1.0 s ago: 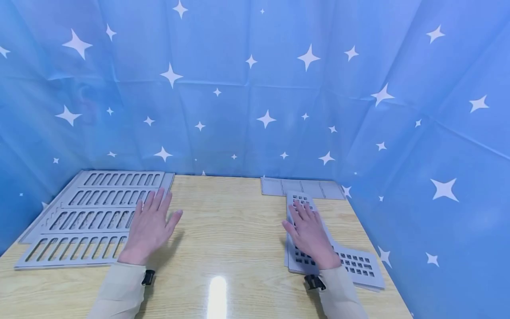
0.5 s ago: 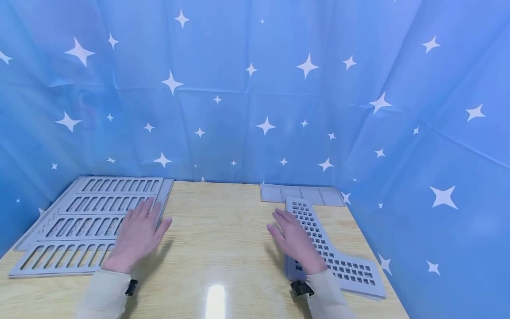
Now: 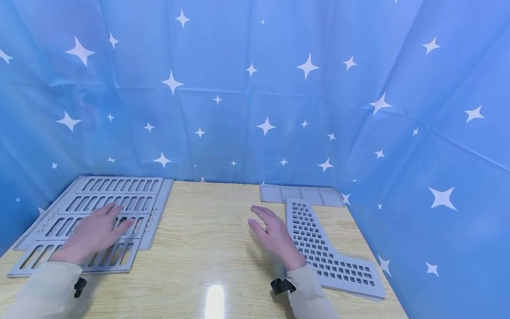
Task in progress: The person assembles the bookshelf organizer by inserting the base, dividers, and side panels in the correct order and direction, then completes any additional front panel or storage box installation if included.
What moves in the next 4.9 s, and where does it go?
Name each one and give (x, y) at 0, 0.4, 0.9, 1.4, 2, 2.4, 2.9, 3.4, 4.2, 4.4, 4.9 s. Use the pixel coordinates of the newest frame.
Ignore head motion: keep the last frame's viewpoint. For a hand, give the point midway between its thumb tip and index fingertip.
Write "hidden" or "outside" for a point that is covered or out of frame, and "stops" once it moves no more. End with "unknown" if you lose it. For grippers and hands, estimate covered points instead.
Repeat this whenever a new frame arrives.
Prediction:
gray slotted base panel: (92, 215) (92, 215) (94, 218) (97, 217) (117, 215) (146, 221) (179, 224) (198, 229) (206, 237) (205, 240) (206, 242)
left hand: (134, 212) (120, 219) (117, 218) (119, 214) (134, 211) (162, 216) (195, 219) (211, 226) (221, 236) (215, 233) (197, 225)
right hand: (256, 214) (246, 219) (244, 223) (244, 224) (247, 224) (250, 224) (258, 222) (263, 221) (272, 220) (289, 220) (328, 243)

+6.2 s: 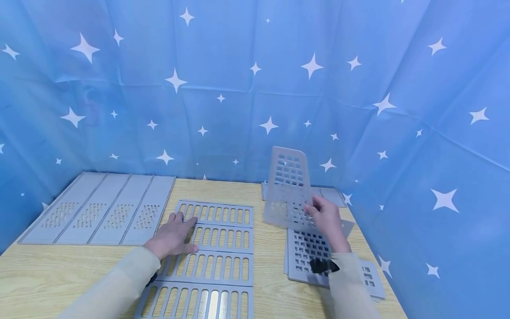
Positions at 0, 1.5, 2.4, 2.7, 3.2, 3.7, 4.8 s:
gray slotted base panel: (207, 253) (209, 253) (217, 248) (221, 248) (222, 247) (223, 245) (217, 246)
gray L-shaped perforated divider: (292, 200) (272, 187) (274, 182) (266, 179) (267, 180) (267, 180) (271, 177)
left hand: (203, 234) (205, 235) (197, 212) (201, 214) (199, 212) (198, 210) (198, 216)
right hand: (314, 206) (290, 191) (292, 186) (285, 185) (285, 183) (287, 182) (289, 184)

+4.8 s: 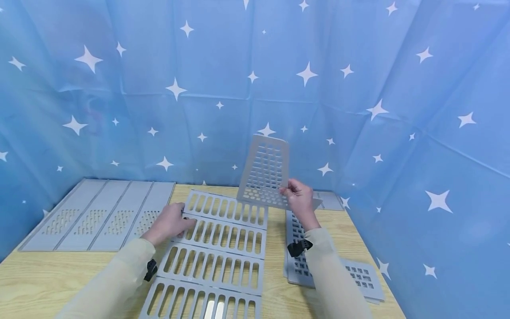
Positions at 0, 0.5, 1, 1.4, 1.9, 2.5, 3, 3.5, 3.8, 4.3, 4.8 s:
gray slotted base panel: (217, 250) (210, 247) (213, 249) (220, 253) (224, 261) (223, 258) (225, 260) stops
gray L-shaped perforated divider: (269, 181) (276, 182) (269, 179) (272, 182) (268, 184) (267, 181) (266, 186) (266, 192) (269, 193) (268, 191) (272, 186)
left hand: (198, 220) (194, 218) (195, 217) (199, 213) (194, 213) (197, 209) (199, 219) (204, 213) (202, 212) (204, 216) (208, 209)
right hand: (287, 188) (293, 187) (286, 187) (290, 190) (289, 192) (289, 189) (285, 192) (285, 204) (286, 203) (285, 200) (290, 196)

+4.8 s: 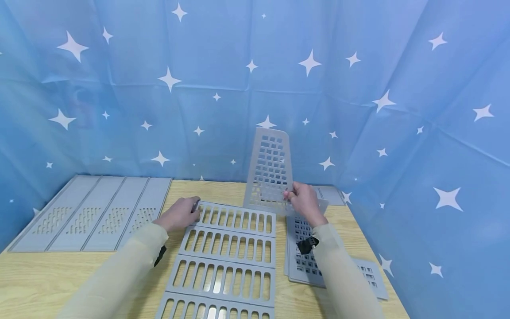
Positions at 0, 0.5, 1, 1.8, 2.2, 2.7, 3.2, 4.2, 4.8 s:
gray slotted base panel: (226, 260) (225, 259) (253, 263) (245, 250) (226, 248) (216, 243) stops
gray L-shaped perforated divider: (273, 183) (270, 186) (237, 183) (229, 178) (211, 178) (195, 171) stops
gray L-shaped perforated divider: (311, 255) (311, 255) (311, 255) (311, 255) (311, 255) (311, 255) (314, 254) (284, 197) (281, 198)
left hand: (206, 206) (203, 205) (225, 205) (218, 205) (202, 220) (192, 221) (191, 232) (190, 240) (191, 241)
right hand: (291, 193) (292, 195) (269, 191) (258, 184) (239, 187) (284, 191) (323, 242) (305, 195) (298, 194)

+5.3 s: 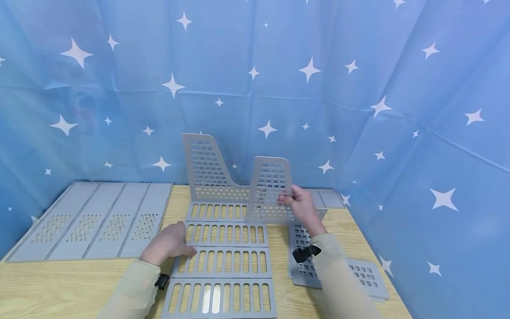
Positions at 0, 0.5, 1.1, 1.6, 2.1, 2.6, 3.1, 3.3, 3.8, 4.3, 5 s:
gray slotted base panel: (223, 248) (231, 251) (232, 251) (231, 251) (228, 247) (228, 246) (229, 240) stops
gray L-shaped perforated divider: (274, 198) (246, 199) (247, 200) (221, 196) (219, 192) (219, 195) (225, 186) stops
gray L-shaped perforated divider: (310, 258) (310, 258) (310, 258) (310, 258) (310, 258) (310, 258) (310, 258) (310, 258) (324, 249) (321, 212) (308, 216)
right hand: (286, 194) (261, 196) (298, 220) (276, 219) (275, 213) (278, 216) (294, 213) (316, 233) (323, 232) (316, 207) (302, 209)

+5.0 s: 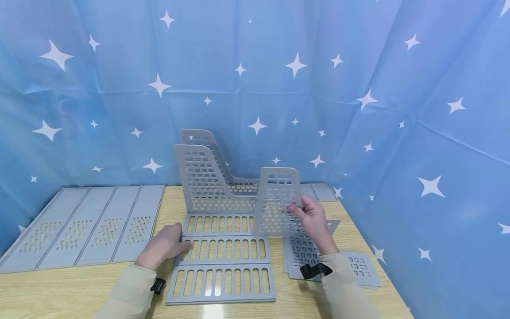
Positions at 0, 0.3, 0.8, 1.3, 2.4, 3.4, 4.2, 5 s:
gray L-shaped perforated divider: (283, 210) (253, 209) (247, 211) (246, 210) (212, 208) (209, 205) stops
gray L-shaped perforated divider: (308, 251) (308, 251) (308, 251) (308, 251) (308, 251) (308, 251) (310, 245) (301, 225)
left hand: (193, 243) (194, 242) (192, 246) (190, 248) (196, 251) (190, 245) (191, 256) (191, 256)
right hand: (294, 204) (267, 205) (288, 224) (302, 228) (273, 227) (283, 216) (326, 238) (317, 226)

